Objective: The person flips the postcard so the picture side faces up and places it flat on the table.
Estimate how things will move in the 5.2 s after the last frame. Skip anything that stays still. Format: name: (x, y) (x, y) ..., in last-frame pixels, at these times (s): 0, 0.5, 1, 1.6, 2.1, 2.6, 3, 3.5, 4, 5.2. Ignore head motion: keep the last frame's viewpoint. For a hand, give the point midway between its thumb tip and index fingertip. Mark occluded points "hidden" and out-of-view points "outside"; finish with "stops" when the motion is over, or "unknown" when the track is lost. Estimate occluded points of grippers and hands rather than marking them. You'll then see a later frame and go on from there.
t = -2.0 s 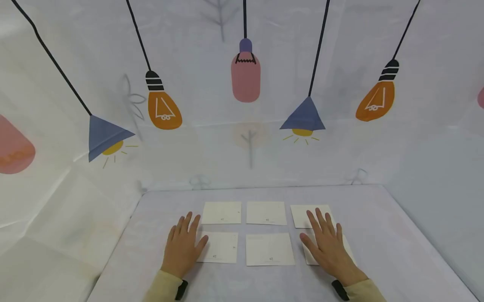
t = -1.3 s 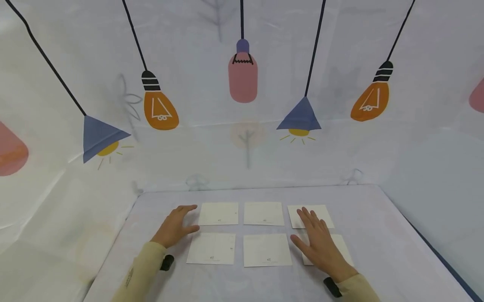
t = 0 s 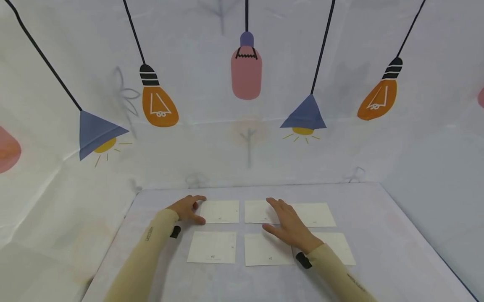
left hand: (204, 213) (204, 214) (204, 214) (204, 214) (204, 206) (204, 205) (204, 205) (203, 203) stops
right hand: (266, 215) (250, 207) (239, 207) (233, 210) (232, 209) (233, 208) (236, 207) (236, 207) (237, 203) (235, 203)

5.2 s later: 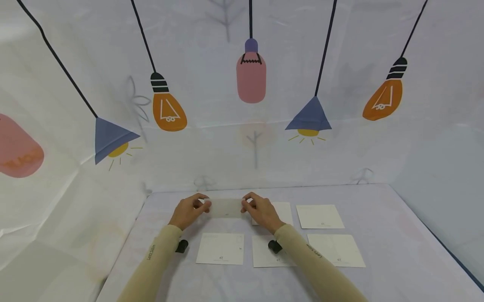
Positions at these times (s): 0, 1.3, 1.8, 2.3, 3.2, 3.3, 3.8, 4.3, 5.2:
left hand: (209, 204) (211, 207) (210, 212) (211, 218) (211, 223) (210, 223) (210, 223) (217, 215) (245, 217)
right hand: (242, 204) (242, 209) (241, 213) (243, 218) (243, 223) (243, 223) (243, 224) (245, 221) (273, 213)

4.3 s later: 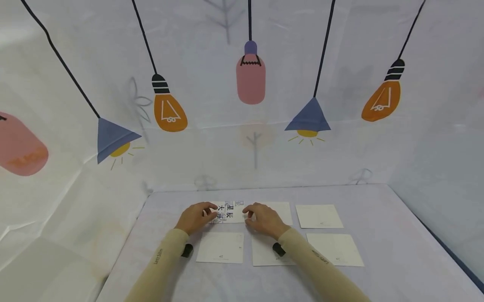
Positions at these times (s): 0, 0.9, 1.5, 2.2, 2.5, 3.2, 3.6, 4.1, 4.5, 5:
left hand: (217, 215) (245, 216) (256, 213) (258, 216) (258, 217) (259, 214) (257, 206) stops
right hand: (245, 220) (273, 212) (284, 211) (288, 214) (288, 214) (286, 213) (286, 213) (286, 212) (290, 206) (289, 207)

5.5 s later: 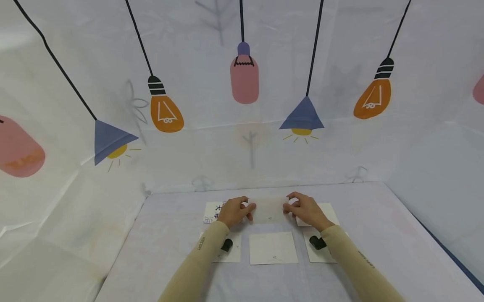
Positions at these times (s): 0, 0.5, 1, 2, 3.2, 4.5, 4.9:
left hand: (254, 207) (254, 209) (255, 209) (257, 216) (255, 219) (293, 214) (302, 213)
right hand: (286, 206) (286, 205) (285, 207) (287, 215) (288, 222) (312, 213) (321, 212)

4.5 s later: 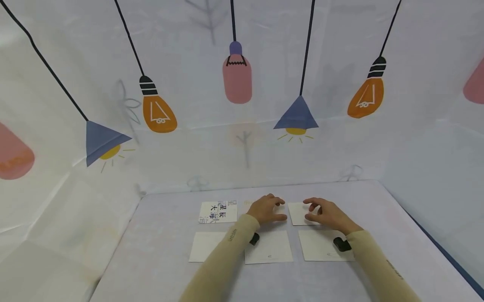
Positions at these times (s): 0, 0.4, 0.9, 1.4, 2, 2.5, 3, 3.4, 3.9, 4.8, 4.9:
left hand: (287, 213) (296, 213) (297, 215) (298, 214) (299, 209) (300, 205) stops
right hand: (307, 212) (315, 212) (326, 213) (328, 211) (328, 209) (328, 209) (333, 204) stops

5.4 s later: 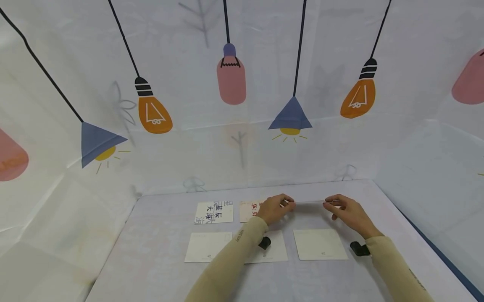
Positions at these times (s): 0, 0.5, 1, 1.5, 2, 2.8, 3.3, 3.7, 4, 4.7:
left hand: (297, 206) (297, 213) (298, 218) (297, 220) (293, 217) (258, 230) (226, 236) (208, 240) (198, 245) (195, 249)
right hand: (328, 206) (327, 209) (326, 215) (329, 218) (326, 215) (300, 212) (281, 218) (267, 222) (259, 230) (238, 239)

